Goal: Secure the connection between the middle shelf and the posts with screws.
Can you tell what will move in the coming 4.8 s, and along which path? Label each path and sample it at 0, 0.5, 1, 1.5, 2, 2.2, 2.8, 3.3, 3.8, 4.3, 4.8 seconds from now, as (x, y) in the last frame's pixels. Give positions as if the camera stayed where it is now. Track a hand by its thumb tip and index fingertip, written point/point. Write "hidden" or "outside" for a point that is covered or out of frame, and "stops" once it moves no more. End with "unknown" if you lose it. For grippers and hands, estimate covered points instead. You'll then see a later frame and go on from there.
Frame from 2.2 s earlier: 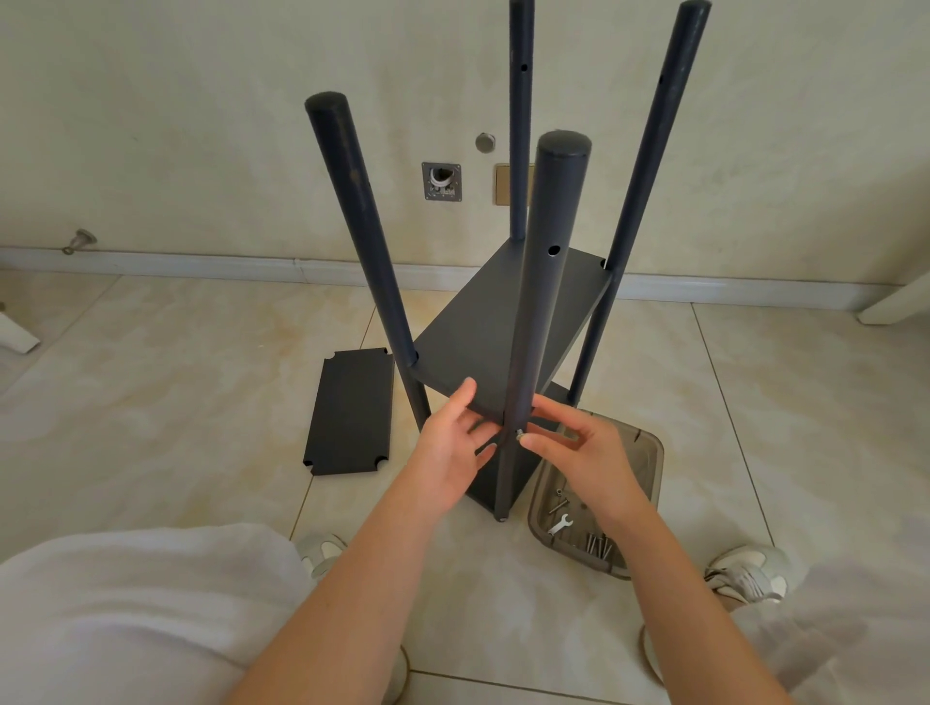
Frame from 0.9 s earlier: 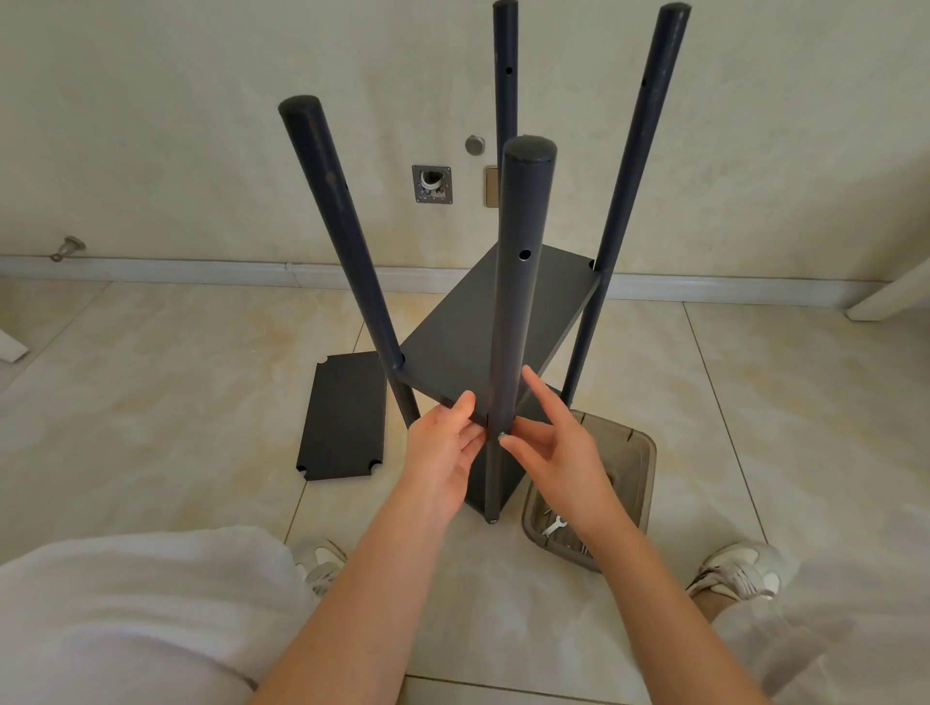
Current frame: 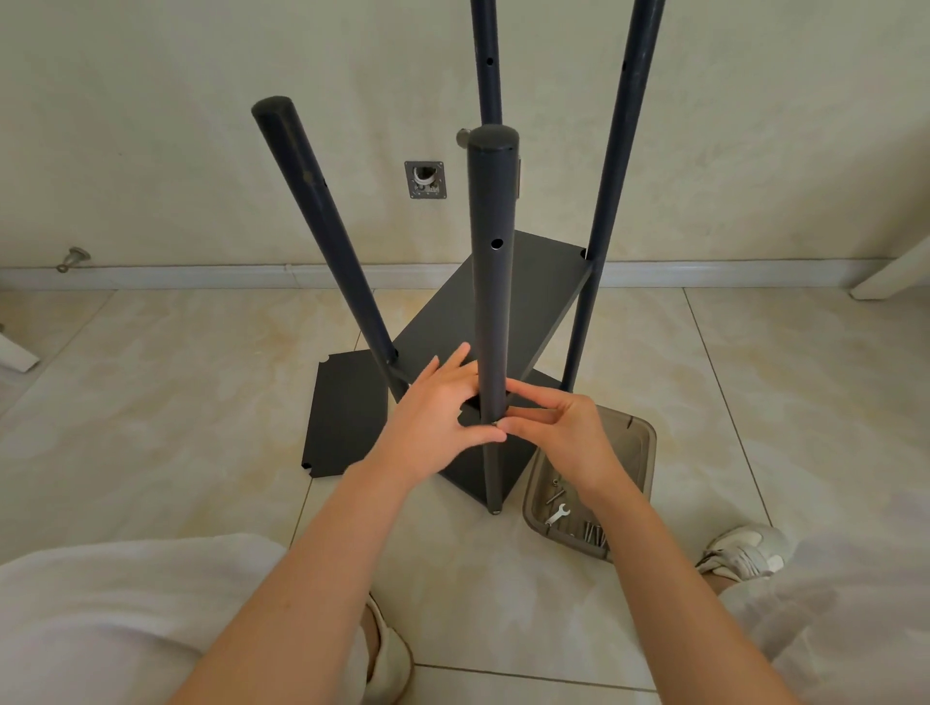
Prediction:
black shelf rack with four posts: (488, 320) (499, 318) (507, 316) (508, 313) (506, 312) (499, 315) (485, 307) (467, 309) (445, 312) (432, 310) (401, 316)
small metal nut: hidden hidden hidden hidden (571, 467) (571, 441) hidden hidden hidden hidden hidden
left hand: (510, 421)/(505, 366) (508, 419)/(500, 375) (504, 421)/(498, 371) (505, 420)/(500, 374) (512, 420)/(508, 365) (509, 419)/(507, 369) (511, 412)/(507, 361) (486, 413)/(482, 364) (474, 411)/(459, 359) (462, 403)/(444, 357) (405, 398)/(400, 361)
right hand: (497, 419)/(498, 376) (564, 485)/(558, 480) (568, 494)/(564, 481) (561, 491)/(557, 481) (574, 467)/(569, 465) (588, 416)/(584, 417) (512, 397)/(500, 405) (480, 396)/(468, 407) (474, 390)/(467, 400) (472, 381)/(463, 392) (425, 374)/(418, 386)

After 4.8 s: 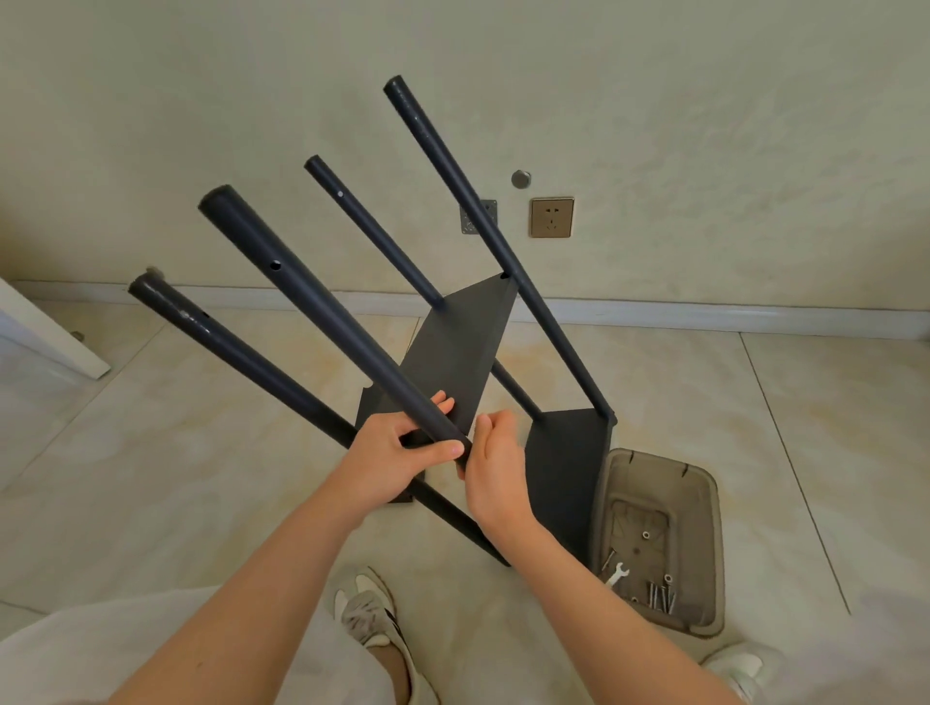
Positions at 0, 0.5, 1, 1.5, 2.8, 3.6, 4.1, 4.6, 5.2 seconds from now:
black shelf rack with four posts: (458, 356) (410, 382) (398, 383) (410, 398) (377, 437) (379, 433) stops
small metal nut: hidden hidden hidden hidden (404, 481) (402, 488) (397, 497) (391, 506) (395, 509)
left hand: (459, 440)/(454, 402) (409, 455)/(395, 425) (390, 453)/(386, 421) (405, 472)/(404, 442) (374, 520)/(374, 519) (379, 512)/(387, 459) stops
right hand: (478, 416)/(470, 427) (445, 425)/(439, 437) (427, 424)/(422, 435) (435, 439)/(435, 452) (394, 481)/(399, 491) (395, 477)/(397, 491) (382, 499)/(378, 508) (380, 503)/(376, 507) (385, 508)/(379, 514)

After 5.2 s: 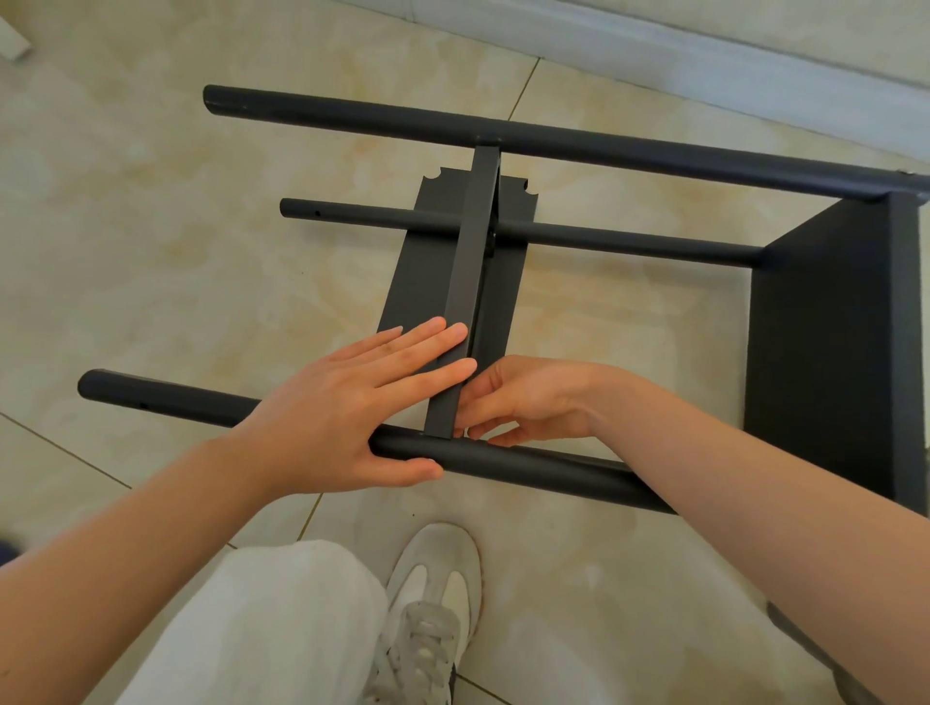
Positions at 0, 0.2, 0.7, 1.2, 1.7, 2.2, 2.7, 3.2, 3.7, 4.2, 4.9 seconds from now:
right hand: (449, 425)/(437, 431) (445, 424)/(443, 435) (452, 427)/(445, 437) (449, 427)/(449, 440) (444, 423)/(439, 434) (446, 423)/(440, 435) (452, 426)/(443, 437) (447, 422)/(452, 442) (448, 422)/(438, 436) (449, 428)/(437, 434) (467, 437)/(458, 442)

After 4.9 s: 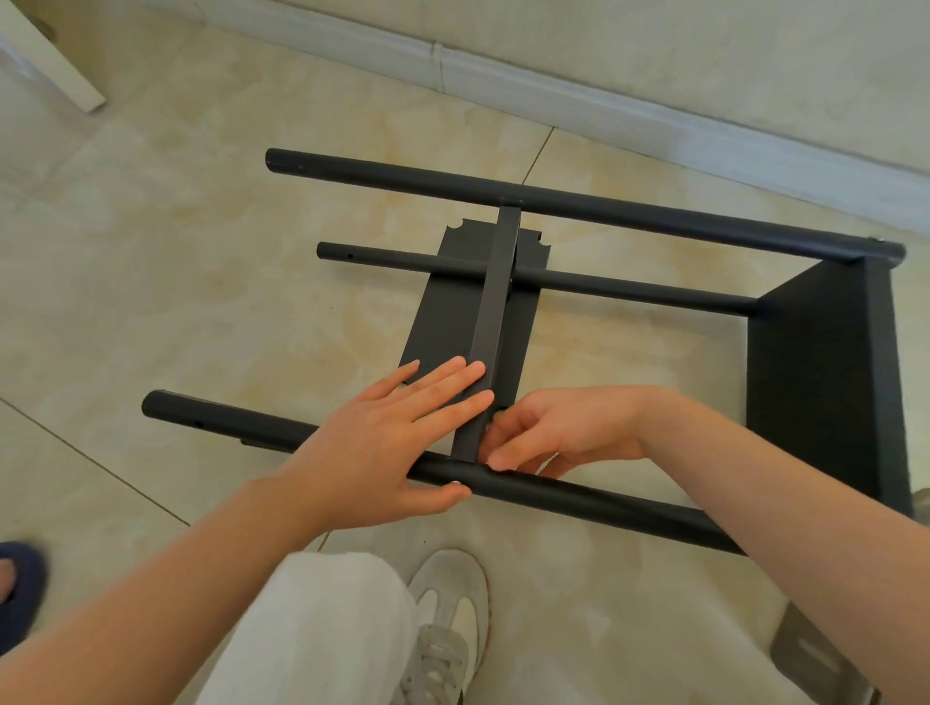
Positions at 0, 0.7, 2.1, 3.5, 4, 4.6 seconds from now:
black shelf rack with four posts: (491, 331) (488, 342) (517, 265) hidden hidden outside
silver screw: hidden (459, 480) (521, 329) hidden outside (529, 340)
left hand: (475, 484)/(494, 386) (373, 463)/(375, 470) (350, 243)/(334, 208) unknown
right hand: (486, 463)/(477, 468) (508, 488)/(483, 454) (587, 364)/(549, 330) outside outside unknown

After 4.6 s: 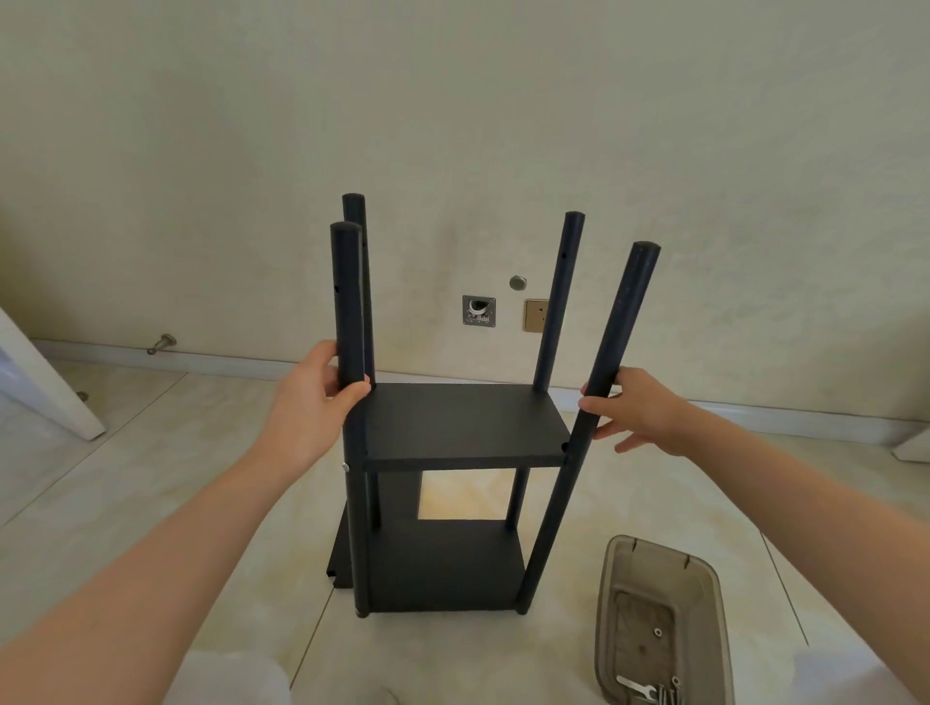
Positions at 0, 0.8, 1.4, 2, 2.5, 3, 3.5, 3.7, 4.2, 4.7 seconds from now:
black shelf rack with four posts: (459, 430) (535, 439) (526, 445) (531, 458) (528, 458) (518, 456) stops
left hand: (366, 382)/(356, 352) (430, 374)/(417, 342) (413, 376)/(395, 351) (475, 433)/(464, 491) (566, 524)/(557, 530) (597, 550)/(584, 518) (604, 561)/(581, 516) (607, 559)/(580, 514) (608, 564)/(580, 526) (605, 567)/(581, 531)
right hand: (577, 402)/(587, 387) (652, 434)/(664, 417) (617, 460)/(627, 442) (608, 482)/(618, 470) (619, 484)/(623, 470) (624, 500)/(614, 464) (616, 488)/(609, 456) (617, 488)/(610, 457) (654, 562)/(653, 551) (612, 680)/(632, 690)

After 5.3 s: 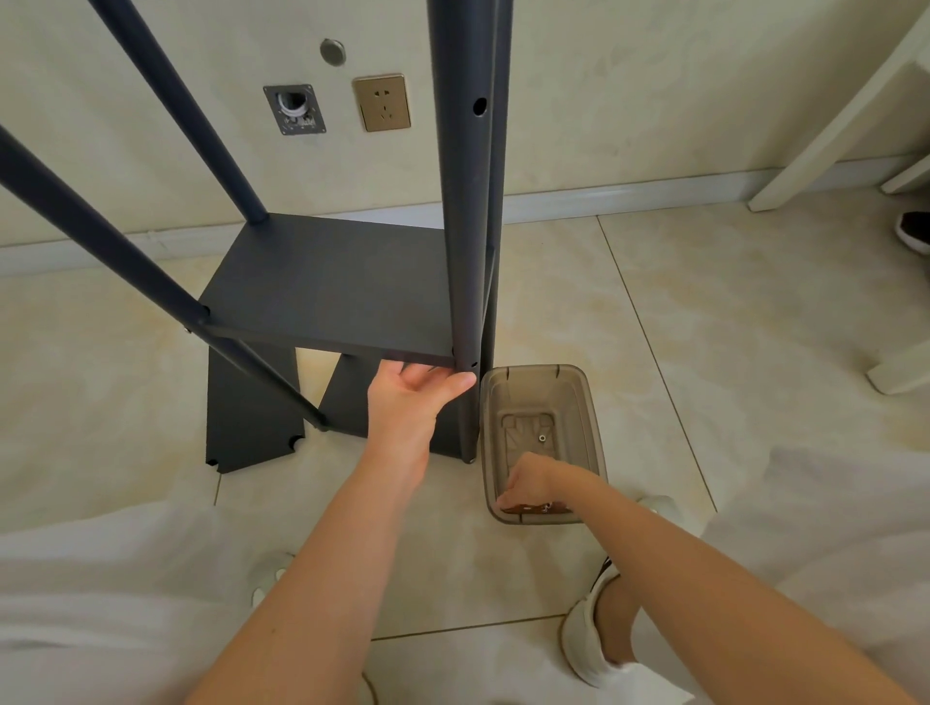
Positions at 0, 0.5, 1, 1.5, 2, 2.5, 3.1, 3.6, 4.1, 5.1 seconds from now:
translucent gray plastic box: (542, 442) (542, 442) (542, 442) (549, 454) (545, 474) stops
silver screw: hidden hidden hidden hidden hidden (507, 367) (480, 387) (485, 385) (482, 380) (480, 377)
left hand: (472, 379)/(438, 351) (470, 384)/(440, 352) (468, 385)/(444, 352) (467, 387)/(442, 352) (469, 387)/(440, 351) (472, 382)/(440, 356) (471, 380)/(437, 361) (471, 378)/(437, 361) (475, 380)/(439, 361) (443, 348)/(438, 340)
right hand: (496, 496)/(514, 499) (535, 490)/(537, 489) (518, 502)/(517, 504) (525, 518)/(523, 513) (524, 489)/(521, 488) (495, 378)/(525, 379) (475, 409)/(494, 409) (481, 399)/(499, 397) (473, 391)/(492, 390) (470, 379)/(486, 378)

